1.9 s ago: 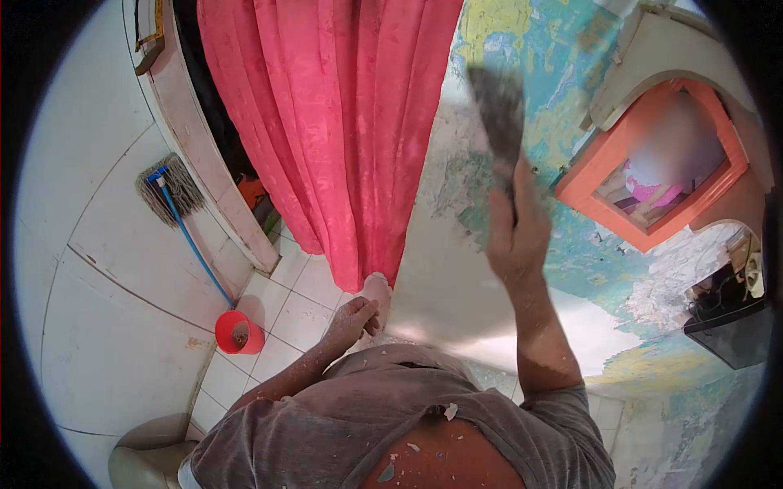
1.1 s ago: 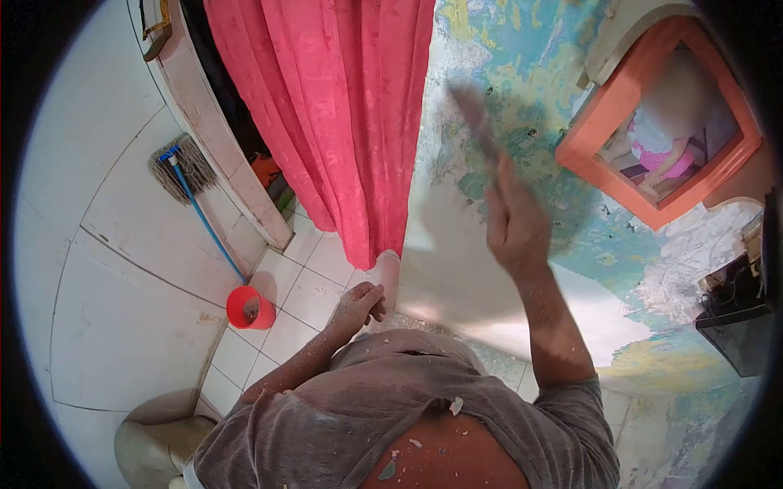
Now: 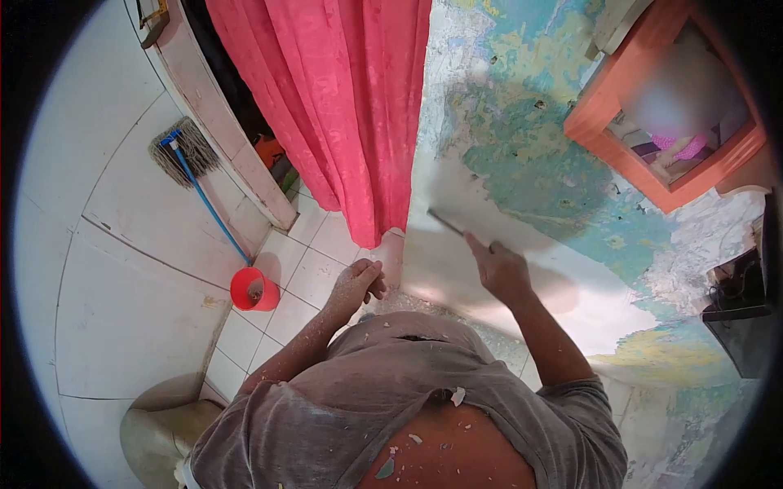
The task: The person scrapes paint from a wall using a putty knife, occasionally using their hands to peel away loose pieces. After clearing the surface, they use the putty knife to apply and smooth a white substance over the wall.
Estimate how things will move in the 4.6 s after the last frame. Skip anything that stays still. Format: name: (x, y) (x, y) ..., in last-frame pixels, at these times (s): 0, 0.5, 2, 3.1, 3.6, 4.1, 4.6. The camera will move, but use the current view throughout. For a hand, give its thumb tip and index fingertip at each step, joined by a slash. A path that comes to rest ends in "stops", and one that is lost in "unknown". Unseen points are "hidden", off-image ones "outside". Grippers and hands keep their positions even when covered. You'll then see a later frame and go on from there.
metal putty knife: (458, 229) (468, 253) (527, 279) (456, 160) (437, 173) (434, 173) (431, 185)
left hand: (378, 263)/(380, 279) (386, 269)/(388, 285) (520, 279)/(534, 254) (427, 182)/(408, 149) (417, 185)/(415, 162) (411, 227)/(404, 201) (396, 271)/(391, 252)
right hand: (482, 248)/(471, 222) (488, 277)/(483, 253) (545, 297)/(527, 268) (508, 136)/(500, 133) (467, 157)/(479, 176) (466, 144)/(476, 174) (467, 138)/(460, 159)

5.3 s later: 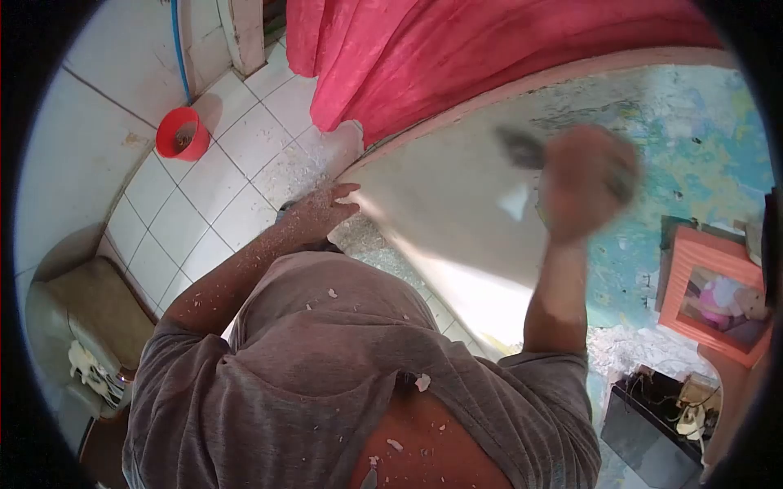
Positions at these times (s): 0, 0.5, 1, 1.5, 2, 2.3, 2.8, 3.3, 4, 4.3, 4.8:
metal putty knife: (536, 154) (516, 223) (478, 169) (523, 91) (524, 96) (603, 65) (477, 152) (481, 189) (493, 188) (505, 183) (474, 192)
left hand: (356, 210)/(355, 192) (445, 211)/(447, 222) (494, 177)/(499, 178) (523, 101)/(514, 79) (516, 94)/(519, 78) (571, 72)/(595, 50) (465, 164)/(460, 152) (492, 212)/(479, 198) (515, 215)/(503, 213) (518, 214)/(508, 210) (502, 218)/(484, 223)
right hand: (606, 149)/(578, 169) (561, 272)/(553, 257) (395, 287)/(468, 242) (484, 172)/(483, 172) (532, 127)/(546, 116) (601, 126)/(626, 122) (487, 169)/(537, 169) (460, 217)/(473, 205) (489, 213)/(499, 201) (498, 208)/(499, 198) (482, 220)/(484, 217)

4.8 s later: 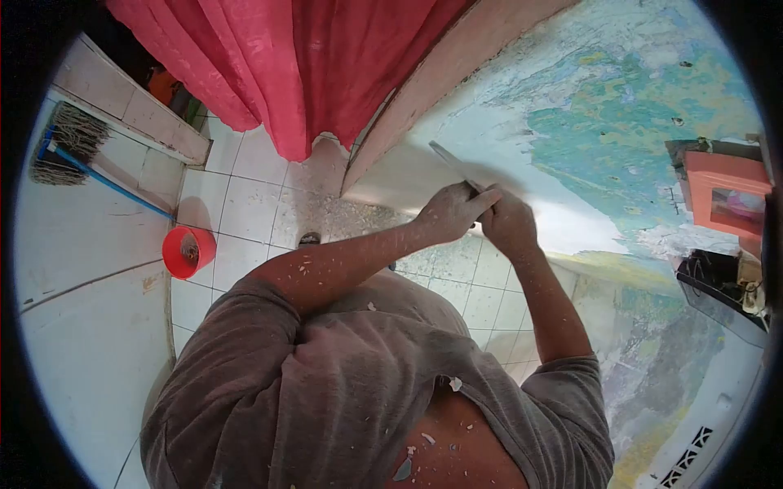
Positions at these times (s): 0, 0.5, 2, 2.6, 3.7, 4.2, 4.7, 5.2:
metal putty knife: (466, 176) (485, 187) (464, 184) (442, 168) (485, 171) (471, 192) (479, 186) (525, 162)
left hand: (505, 195)/(492, 199) (503, 193)/(487, 192) (479, 192)/(469, 184) (464, 185)/(458, 179) (498, 197)/(489, 179) (493, 204)/(482, 196) (498, 204)/(486, 192) (513, 193)/(500, 175)
right hand: (488, 197)/(488, 191) (490, 193)/(496, 186) (473, 190)/(476, 187) (458, 187)/(466, 184) (486, 188)/(490, 185) (487, 202)/(487, 195) (486, 202)/(489, 198) (497, 188)/(499, 181)

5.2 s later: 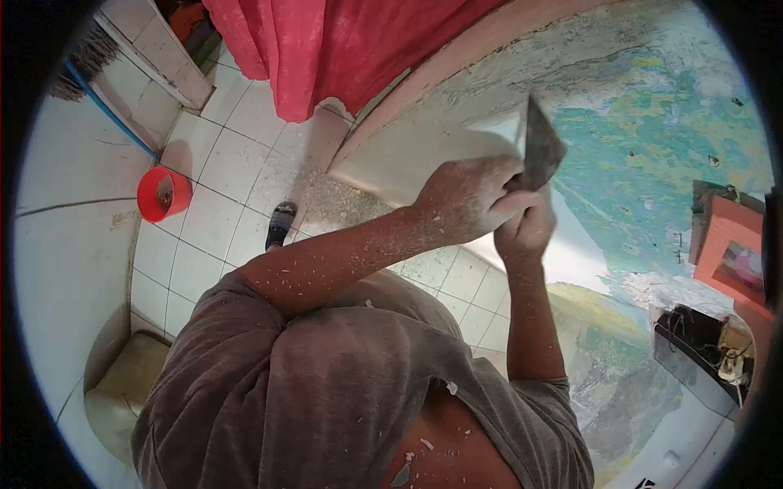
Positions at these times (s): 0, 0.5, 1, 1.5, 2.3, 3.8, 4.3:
metal putty knife: (536, 169) (503, 162) (470, 169) (502, 168) (478, 157) (431, 207) (425, 185)
left hand: (516, 198)/(505, 176) (503, 194)/(491, 179) (486, 193)/(476, 181) (496, 195)/(487, 179) (476, 183)/(465, 171) (446, 155)/(448, 194) (455, 136)/(448, 176)
right hand: (499, 189)/(501, 183) (490, 189)/(494, 184) (477, 191)/(481, 183) (481, 189)/(484, 184) (464, 182)/(474, 181) (426, 227)/(397, 233) (422, 201)/(386, 201)

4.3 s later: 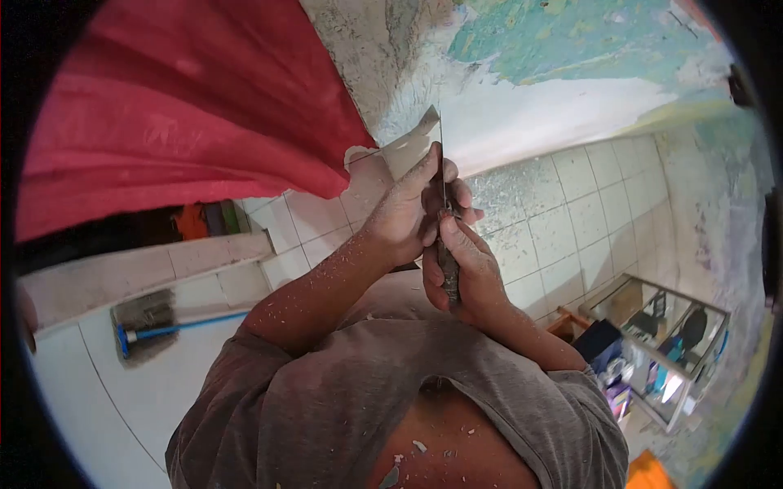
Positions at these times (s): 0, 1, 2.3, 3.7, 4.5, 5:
metal putty knife: (443, 202) (397, 185) (420, 185) (455, 159) (423, 175) (398, 198)
left hand: (425, 142)/(452, 175) (396, 147)/(405, 183) (429, 144)/(432, 185) (463, 124)/(465, 162) (418, 143)/(429, 185) (396, 159)/(401, 205)
right hand: (451, 217)/(429, 239) (381, 222)/(368, 242) (405, 213)/(394, 227) (447, 186)/(425, 219) (412, 207)/(393, 217) (390, 223)/(369, 252)

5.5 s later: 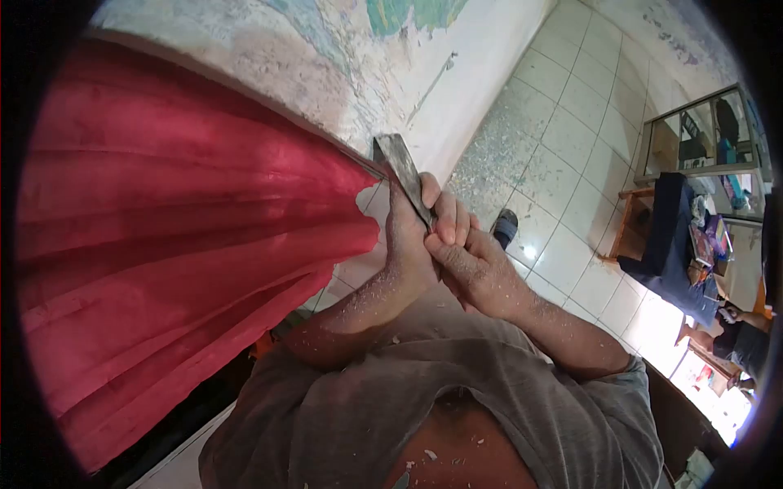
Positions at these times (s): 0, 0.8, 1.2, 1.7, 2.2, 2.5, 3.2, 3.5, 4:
metal putty knife: (415, 198) (424, 207) (418, 180) (430, 186) (426, 176) (421, 173) (429, 184) (441, 170) (445, 126)
left hand: (389, 170)/(425, 202) (418, 168)/(435, 196) (427, 163)/(430, 183) (432, 149)/(440, 173) (440, 164)/(436, 179) (436, 163)/(435, 184) (425, 151)/(435, 176) (435, 133)/(449, 158) (442, 108)/(454, 132)
right hand: (437, 242)/(439, 268) (439, 239)/(442, 268) (435, 226)/(438, 255) (454, 217)/(458, 256) (446, 227)/(449, 253) (436, 219)/(441, 243) (441, 214)/(439, 237) (458, 191)/(455, 215) (457, 173)/(457, 200)

